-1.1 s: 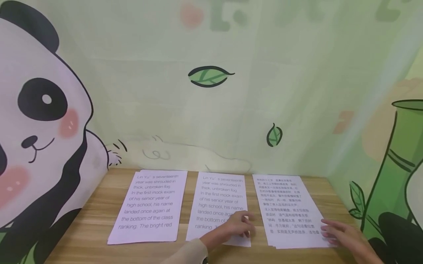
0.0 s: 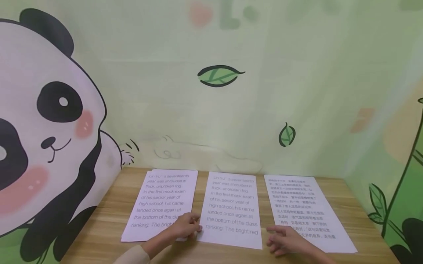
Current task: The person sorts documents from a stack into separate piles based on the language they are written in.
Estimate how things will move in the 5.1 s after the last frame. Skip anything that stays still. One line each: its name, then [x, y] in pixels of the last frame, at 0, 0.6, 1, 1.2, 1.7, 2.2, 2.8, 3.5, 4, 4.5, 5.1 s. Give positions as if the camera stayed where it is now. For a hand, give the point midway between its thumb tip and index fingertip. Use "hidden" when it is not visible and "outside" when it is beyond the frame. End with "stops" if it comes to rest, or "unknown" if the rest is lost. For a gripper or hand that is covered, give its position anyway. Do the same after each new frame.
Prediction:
white sheet with English text: [231, 208] [233, 207] [233, 207] [233, 207] [235, 206] [233, 207] [233, 206] [231, 205] [231, 202] [231, 201] [221, 202]
right hand: [262, 225] [258, 224] [260, 223] [259, 223] [259, 224] [259, 224] [259, 224] [254, 221] [256, 222] [256, 221] [245, 221]

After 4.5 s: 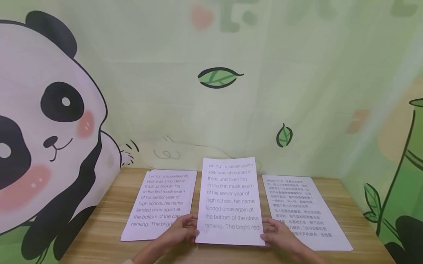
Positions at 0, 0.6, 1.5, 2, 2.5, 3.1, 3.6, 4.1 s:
white sheet with English text: [229, 200] [220, 201] [196, 204] [195, 207] [195, 207] [180, 201] [169, 204] [166, 204]
left hand: [200, 218] [192, 216] [169, 215] [165, 216] [165, 219] [150, 213] [141, 215] [136, 218]
right hand: [254, 220] [244, 221] [218, 219] [215, 221] [218, 221] [203, 214] [191, 215] [189, 216]

